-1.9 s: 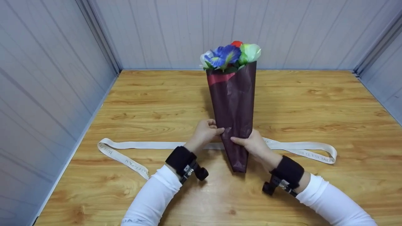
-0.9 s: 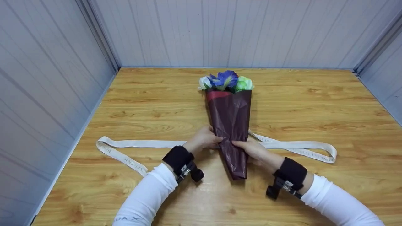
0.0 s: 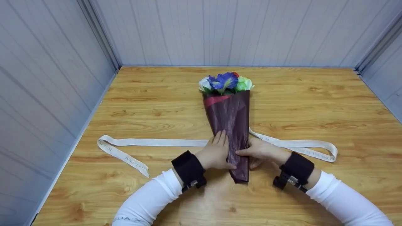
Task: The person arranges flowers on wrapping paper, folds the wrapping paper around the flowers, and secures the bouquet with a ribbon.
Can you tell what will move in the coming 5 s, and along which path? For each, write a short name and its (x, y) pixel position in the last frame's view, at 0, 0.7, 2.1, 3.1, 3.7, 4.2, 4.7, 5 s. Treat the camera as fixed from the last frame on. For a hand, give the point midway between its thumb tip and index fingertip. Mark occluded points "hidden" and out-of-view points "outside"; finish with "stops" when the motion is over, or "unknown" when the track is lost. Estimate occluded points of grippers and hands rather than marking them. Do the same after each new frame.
white printed ribbon: (201, 143) (201, 143) (212, 143) (214, 141) (226, 140) (225, 135) stops
right hand: (236, 152) (231, 154) (228, 157) unknown

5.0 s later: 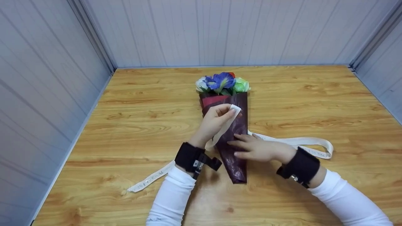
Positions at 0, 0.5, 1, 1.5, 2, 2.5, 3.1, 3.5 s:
white printed ribbon: (215, 140) (215, 140) (251, 145) (251, 147) (250, 147) (250, 148) (251, 146) (236, 126)
right hand: (229, 147) (266, 134) (281, 147) (295, 147) (307, 146) (326, 134) (268, 116) (233, 104)

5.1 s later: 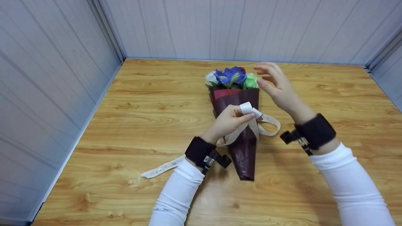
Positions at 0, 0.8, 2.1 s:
left hand: (255, 115) (255, 117) (240, 111)
right hand: (252, 74) (240, 111) (243, 110)

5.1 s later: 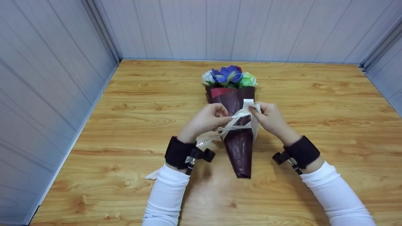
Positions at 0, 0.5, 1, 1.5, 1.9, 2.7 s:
white printed ribbon: (244, 114) (242, 115) (241, 117) (235, 121) (239, 126) (235, 126)
left hand: (228, 119) (210, 104) (197, 99) (191, 98) (178, 96) (157, 90)
right hand: (250, 111) (252, 112) (253, 106) (257, 116) (271, 101) (290, 98)

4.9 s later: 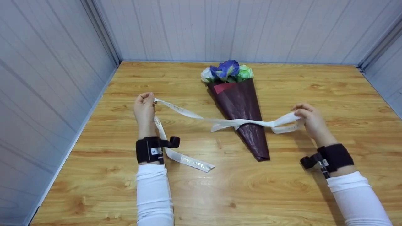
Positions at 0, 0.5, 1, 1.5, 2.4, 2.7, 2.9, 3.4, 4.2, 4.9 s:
white printed ribbon: (242, 122) (243, 122) (243, 123) (244, 123) (241, 122) (240, 122) (241, 120) (237, 122) (244, 129) (249, 131)
left hand: (151, 92) (158, 92) (157, 92) (157, 92) (152, 89) (152, 88) (152, 89) (151, 90) (155, 94) (189, 107)
right hand: (291, 107) (288, 107) (289, 112) (295, 118) (300, 106) (303, 105) (298, 107) (281, 118) (294, 120) (285, 112)

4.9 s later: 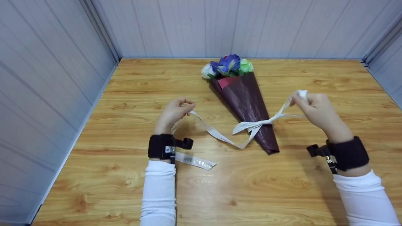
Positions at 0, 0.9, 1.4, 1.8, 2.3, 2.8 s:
left hand: (192, 104) (190, 102) (161, 88) (157, 87) (202, 111) (202, 105)
right hand: (291, 103) (316, 96) (328, 77) unknown

